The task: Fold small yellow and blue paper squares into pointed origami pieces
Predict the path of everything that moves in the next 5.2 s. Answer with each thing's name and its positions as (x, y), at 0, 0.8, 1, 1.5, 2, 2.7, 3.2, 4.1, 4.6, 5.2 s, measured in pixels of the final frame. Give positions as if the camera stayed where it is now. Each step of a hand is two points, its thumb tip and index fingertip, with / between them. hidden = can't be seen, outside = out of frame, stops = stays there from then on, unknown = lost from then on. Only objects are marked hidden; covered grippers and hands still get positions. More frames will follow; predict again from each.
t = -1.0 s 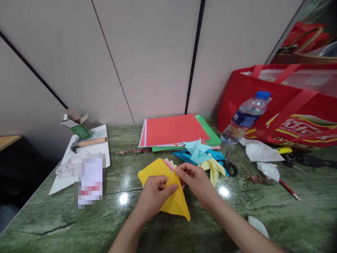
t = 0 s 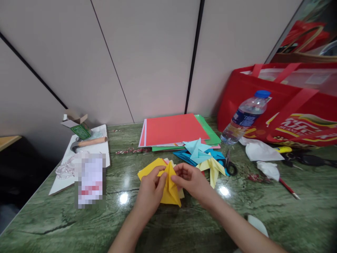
yellow folded origami piece: (170, 185) (169, 186) (169, 187) (168, 190) (168, 190) (170, 190) (170, 193) (171, 192) (167, 187) (165, 180)
left hand: (168, 174)/(169, 171) (170, 173)/(172, 171) (166, 169)/(170, 168) (163, 168)/(166, 168) (164, 170)/(164, 176) (167, 173)/(167, 179) (173, 177)/(169, 184) (176, 182)/(172, 191) (171, 178)/(166, 186) (170, 180)/(165, 188)
right hand: (170, 177)/(173, 173) (171, 172)/(175, 176) (171, 174)/(176, 175) (170, 181)/(171, 178) (172, 180)/(170, 179) (172, 177)/(170, 177) (170, 181)/(169, 177) (172, 178)/(169, 167) (172, 181)/(168, 176) (170, 183)/(171, 179)

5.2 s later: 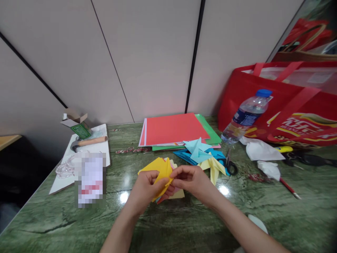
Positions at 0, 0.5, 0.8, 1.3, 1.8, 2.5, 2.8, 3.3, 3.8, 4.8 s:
yellow folded origami piece: (165, 179) (168, 177) (168, 174) (168, 173) (169, 172) (170, 173) (171, 173) (172, 167) (178, 169) (168, 189)
left hand: (171, 179)/(165, 188) (171, 177)/(173, 188) (171, 180)/(173, 182) (175, 180)/(171, 179) (173, 185)/(173, 174) (174, 181)/(171, 181) (172, 182)/(174, 179) (168, 182)/(167, 168) (164, 178)/(174, 164) (172, 177)/(170, 167)
right hand: (170, 183)/(171, 178) (172, 182)/(175, 173) (172, 178)/(171, 173) (170, 180)/(170, 178) (173, 174)/(172, 172) (171, 179)/(170, 175) (171, 179)/(170, 174) (179, 171)/(176, 168) (182, 164)/(178, 161) (173, 185)/(167, 166)

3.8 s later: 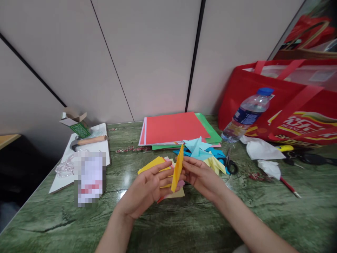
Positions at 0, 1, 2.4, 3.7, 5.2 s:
yellow folded origami piece: (178, 168) (168, 188) (164, 182) (162, 184) (170, 187)
left hand: (164, 177)/(174, 163) (172, 176)/(170, 166) (165, 173)/(161, 163) (167, 173)/(171, 181) (167, 174)/(168, 172)
right hand: (183, 163)/(178, 160) (173, 184)/(167, 165) (181, 177)/(166, 174) (174, 174)/(167, 165) (176, 171)/(171, 167)

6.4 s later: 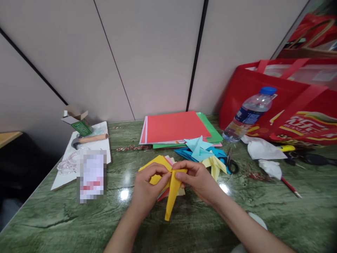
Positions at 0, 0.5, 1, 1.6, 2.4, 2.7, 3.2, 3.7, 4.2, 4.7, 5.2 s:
yellow folded origami piece: (173, 187) (174, 188) (172, 187) (172, 175) (167, 169) (167, 166) (168, 168) (169, 170) (169, 170) (169, 169) (170, 172)
left hand: (169, 174)/(170, 177) (170, 173)/(172, 173) (172, 176)/(173, 177) (175, 179)/(175, 174) (162, 170)/(153, 152) (168, 169)/(168, 165) (167, 169)/(160, 164) (166, 169)/(162, 166) (167, 170)/(162, 167) (172, 173)/(160, 162) (177, 180)/(170, 169)
right hand: (175, 175)/(173, 170) (174, 175)/(172, 170) (174, 179)/(172, 172) (175, 173)/(175, 172) (175, 170)/(173, 161) (175, 172)/(173, 162) (172, 176)/(173, 158) (173, 179)/(172, 164) (173, 178)/(173, 164) (172, 179)/(176, 172) (172, 178)/(178, 179)

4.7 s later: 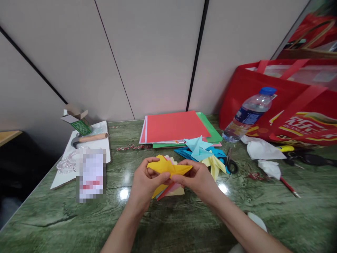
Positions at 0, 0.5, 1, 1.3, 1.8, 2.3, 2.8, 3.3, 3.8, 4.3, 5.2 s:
yellow folded origami piece: (169, 168) (170, 171) (171, 173) (171, 174) (170, 173) (174, 172) (174, 167) (174, 168) (180, 181) (178, 179) (177, 177)
left hand: (171, 172)/(159, 162) (176, 179)/(169, 169) (173, 176)/(170, 163) (174, 176)/(171, 169) (169, 169)/(166, 163) (178, 174)/(175, 180) (177, 173)/(174, 176) (179, 178)/(171, 181) (180, 184)/(173, 187) (181, 178)/(181, 185) (179, 177)/(177, 183)
right hand: (172, 178)/(176, 172) (171, 177)/(178, 179) (174, 171)/(178, 173) (173, 171)/(179, 173) (174, 170)/(181, 171) (176, 168)/(180, 166) (172, 175)/(176, 171) (172, 173)/(176, 172) (170, 176)/(175, 172) (173, 168)/(176, 171) (173, 170)/(184, 175)

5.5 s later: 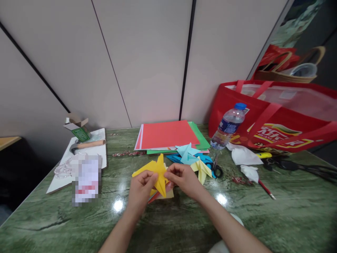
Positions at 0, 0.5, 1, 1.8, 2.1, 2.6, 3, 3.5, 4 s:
yellow folded origami piece: (160, 174) (157, 174) (163, 167) (194, 152) stops
yellow paper square: (143, 169) (143, 169) (143, 169) (152, 174) (154, 173) (160, 160) (159, 166) (157, 167) (154, 167)
left hand: (161, 175)/(160, 179) (156, 172)/(156, 175) (155, 173)/(153, 168) (156, 188)/(155, 181) (151, 177)/(154, 179) (154, 171)/(135, 150) (156, 170)/(154, 161) (154, 169)/(152, 162) (154, 170)/(151, 162)
right hand: (163, 173)/(168, 177) (158, 179)/(164, 186) (166, 167)/(169, 175) (167, 174)/(165, 166) (165, 180)/(165, 162) (165, 171)/(166, 166) (165, 169)/(170, 157) (163, 172)/(167, 160) (163, 175)/(165, 166)

